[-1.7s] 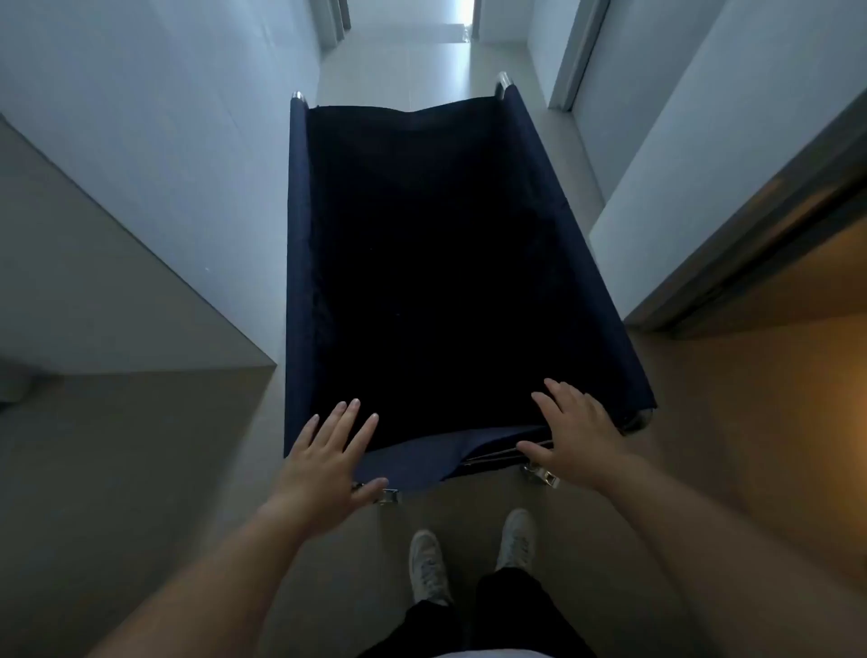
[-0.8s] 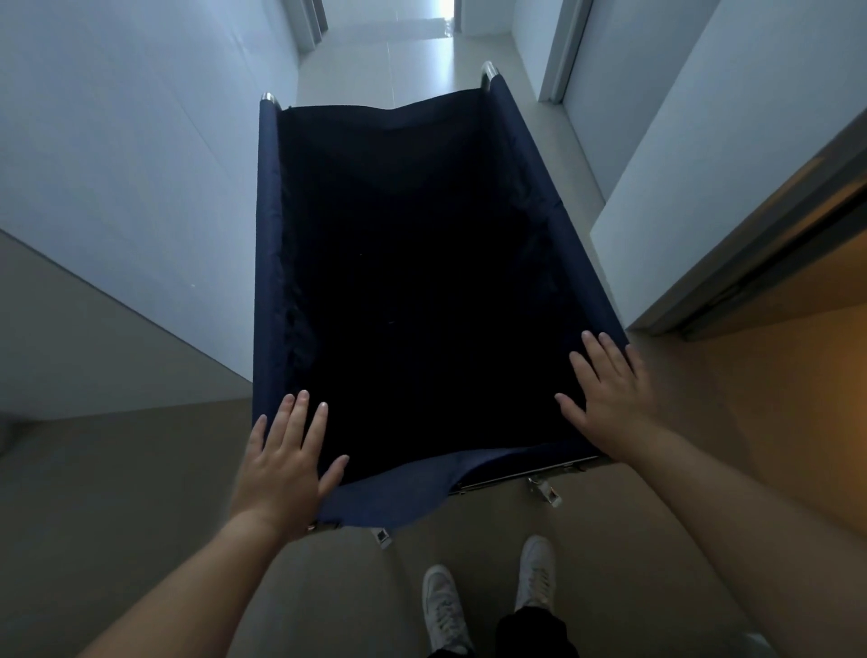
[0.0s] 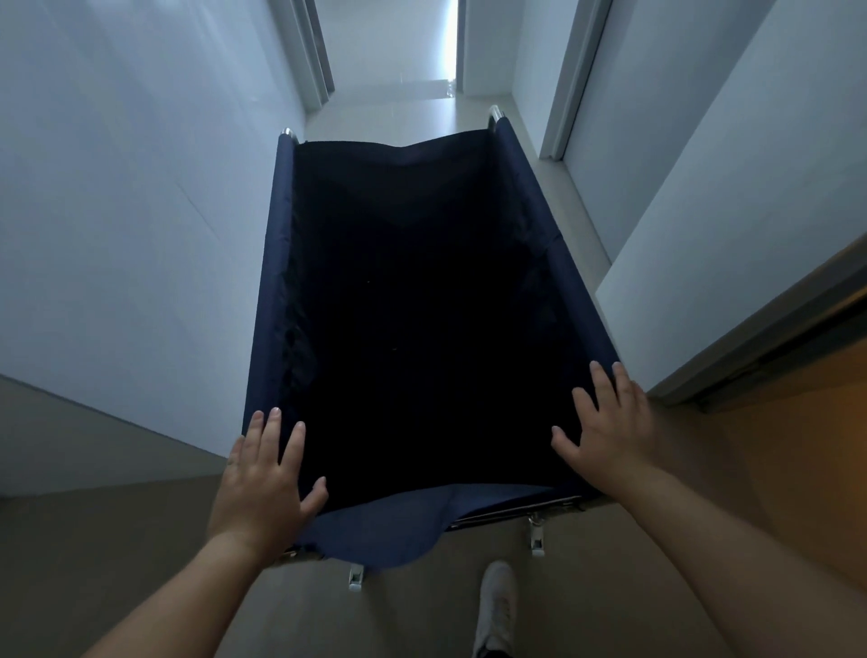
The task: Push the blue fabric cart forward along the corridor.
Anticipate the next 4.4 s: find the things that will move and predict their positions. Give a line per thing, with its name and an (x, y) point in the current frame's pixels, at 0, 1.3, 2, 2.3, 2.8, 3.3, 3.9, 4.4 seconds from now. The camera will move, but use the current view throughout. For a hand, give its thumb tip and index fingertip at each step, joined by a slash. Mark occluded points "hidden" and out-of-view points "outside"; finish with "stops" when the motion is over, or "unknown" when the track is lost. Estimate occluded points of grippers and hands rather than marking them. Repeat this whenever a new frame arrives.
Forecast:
blue fabric cart: (413, 315) (414, 114) (409, 42) (412, 15) outside outside outside outside
left hand: (320, 487)/(294, 444) (336, 203)/(322, 203) (349, 109)/(334, 111) (357, 74)/(339, 77) (358, 49)/(341, 52) (351, 32)/(337, 33) (349, 10)/(338, 12) outside
right hand: (560, 432)/(583, 405) (526, 206)/(533, 193) (498, 121)/(503, 109) (489, 88)/(495, 78) (481, 65)/(487, 53) (465, 35)/(472, 30) (456, 13)/(464, 10) outside

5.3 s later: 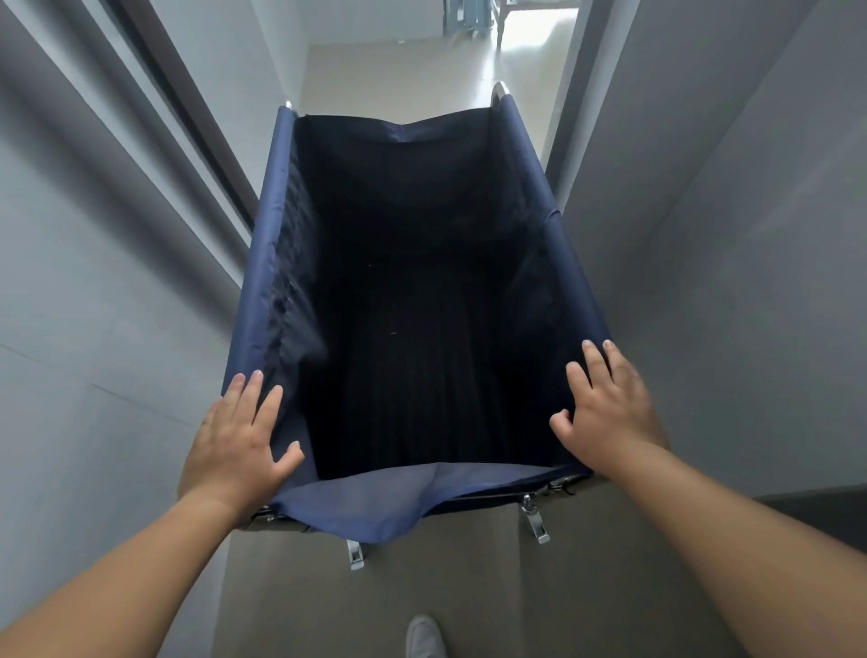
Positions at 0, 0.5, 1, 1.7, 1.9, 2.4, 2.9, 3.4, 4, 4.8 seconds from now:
blue fabric cart: (409, 292) (396, 231) (395, 180) (396, 125) (392, 114) (378, 78) (373, 50) (374, 27) (378, 3) outside
left hand: (296, 446)/(272, 396) (292, 365)/(273, 316) (308, 294)/(285, 252) (323, 231)/(300, 189) (323, 214)/(300, 175) (317, 167)/(297, 135) (316, 124)/(298, 97) (317, 99)/(300, 72) (325, 71)/(308, 46) (324, 26)/(310, 8)
right hand: (563, 414)/(576, 370) (533, 335)/(547, 298) (518, 269)/(530, 237) (502, 199)/(512, 174) (495, 186)/(502, 163) (472, 145)/(483, 130) (458, 110)/(468, 99) (450, 83)/(460, 73) (448, 51)/(456, 43) (432, 19)/(440, 10)

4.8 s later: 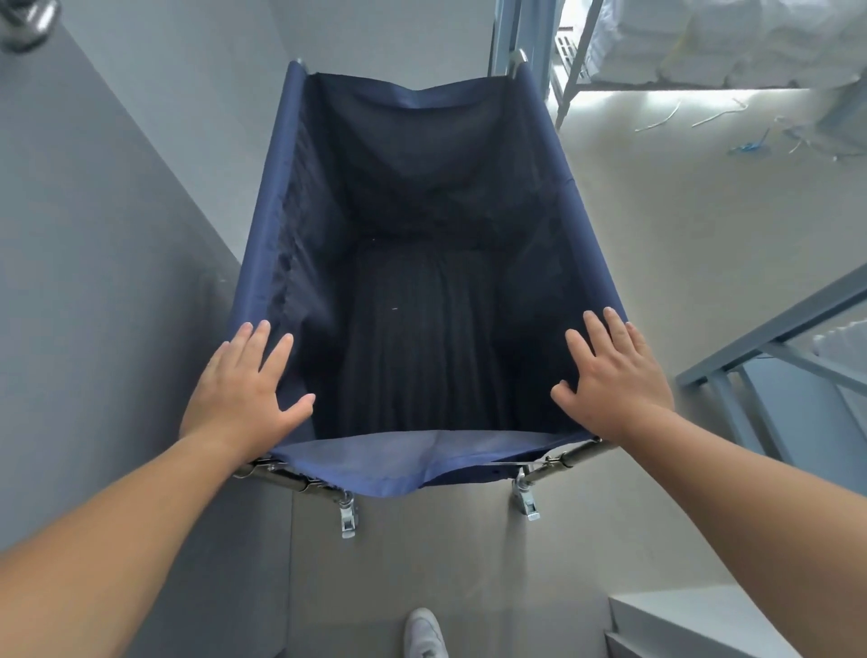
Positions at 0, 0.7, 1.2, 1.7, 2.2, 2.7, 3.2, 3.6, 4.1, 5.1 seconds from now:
blue fabric cart: (416, 259) (410, 181) (408, 121) (403, 78) (385, 38) (375, 14) outside outside outside outside
left hand: (308, 394)/(279, 336) (312, 289)/(290, 241) (320, 224)/(297, 184) (319, 175)/(298, 139) (315, 124)/(296, 92) (315, 88)/(299, 62) (321, 61)/(306, 36) (331, 37)/(315, 14) (330, 21)/outside (300, 1)/outside
right hand: (563, 380)/(575, 334) (527, 283)/(547, 250) (511, 211)/(528, 187) (495, 158)/(509, 139) (470, 111)/(484, 94) (458, 85)/(472, 69) (454, 57)/(467, 41) (455, 30)/(466, 17) (448, 12)/outside (416, 1)/outside

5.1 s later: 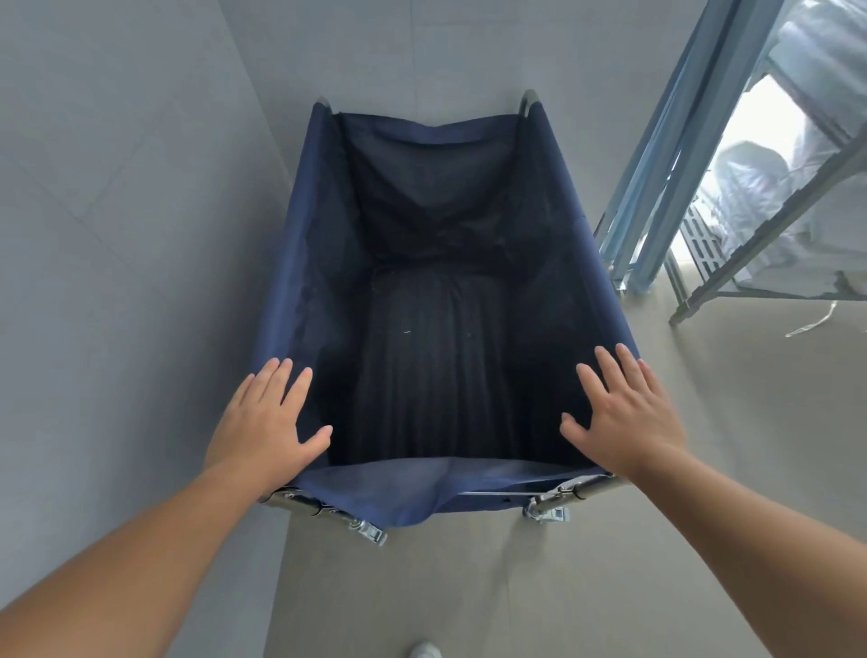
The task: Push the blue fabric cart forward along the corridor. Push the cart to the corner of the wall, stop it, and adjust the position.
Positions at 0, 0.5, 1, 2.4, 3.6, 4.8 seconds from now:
blue fabric cart: (436, 289) (425, 293) (397, 294) (334, 298) (341, 287) (313, 273)
left hand: (324, 426)/(298, 373) (293, 428)/(269, 375) (245, 428)/(225, 379) (193, 428)/(183, 374) (168, 406)/(141, 377) (141, 435)/(132, 372)
right hand: (565, 415)/(584, 366) (541, 423)/(561, 369) (505, 433)/(532, 385) (385, 446)/(399, 393) (208, 333)/(171, 315) (188, 322)/(132, 305)

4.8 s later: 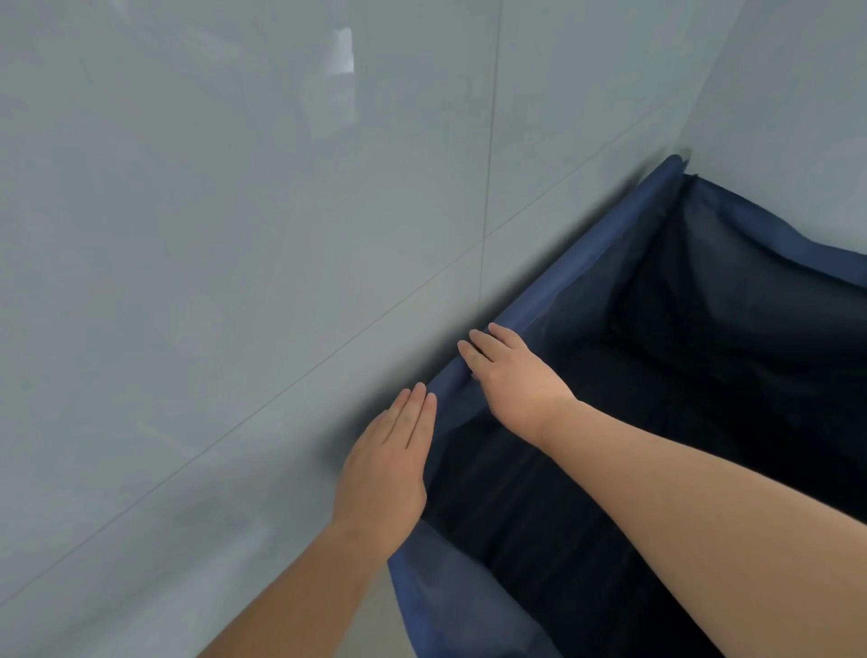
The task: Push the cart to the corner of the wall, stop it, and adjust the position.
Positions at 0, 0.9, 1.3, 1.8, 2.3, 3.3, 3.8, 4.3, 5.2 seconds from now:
blue fabric cart: (684, 441) (673, 427) (689, 417) (690, 427) (701, 443) (708, 463) (720, 476) (716, 526) (716, 526)
left hand: (391, 470)/(423, 402) (397, 451)/(416, 391) (416, 444)/(431, 385) (414, 455)/(432, 394) (413, 468)/(431, 404) (412, 475)/(431, 412) (394, 504)/(417, 426) (450, 514)/(453, 428) (490, 636)/(514, 513)
right hand: (493, 376)/(460, 329) (488, 367)/(457, 321) (498, 362)/(470, 317) (498, 370)/(470, 322) (501, 382)/(471, 331) (509, 394)/(475, 338) (481, 414)/(472, 355) (459, 488)/(491, 412) outside

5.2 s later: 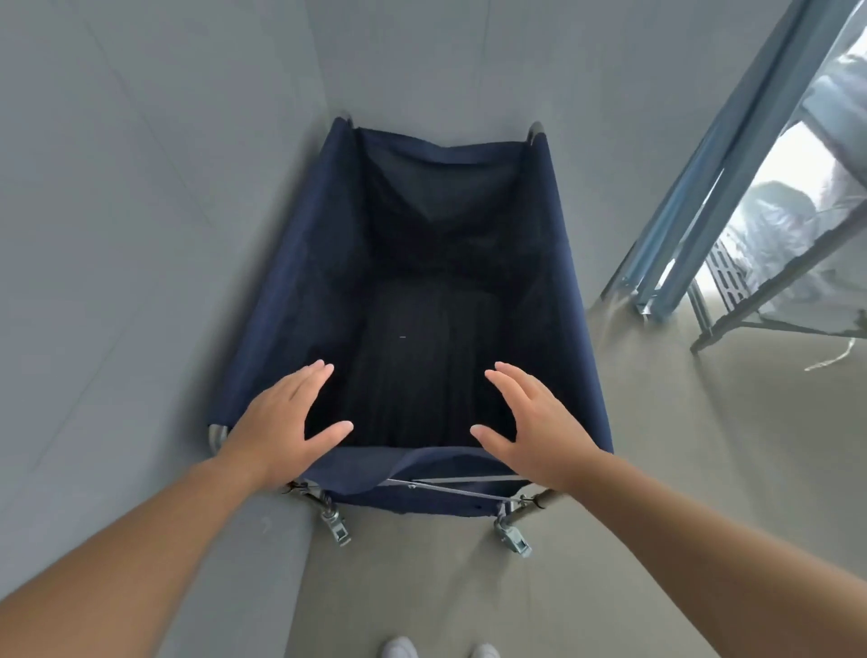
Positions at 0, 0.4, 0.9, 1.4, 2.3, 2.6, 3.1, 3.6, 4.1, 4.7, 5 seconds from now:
left hand: (344, 422)/(327, 364) (321, 426)/(314, 375) (302, 431)/(302, 384) (306, 429)/(306, 379) (308, 426)/(310, 375) (308, 429)/(310, 377) stops
right hand: (475, 427)/(486, 369) (528, 444)/(539, 402) (529, 448)/(546, 417) (528, 445)/(543, 413) (533, 446)/(548, 413) (536, 444)/(554, 416) (539, 440)/(562, 424) stops

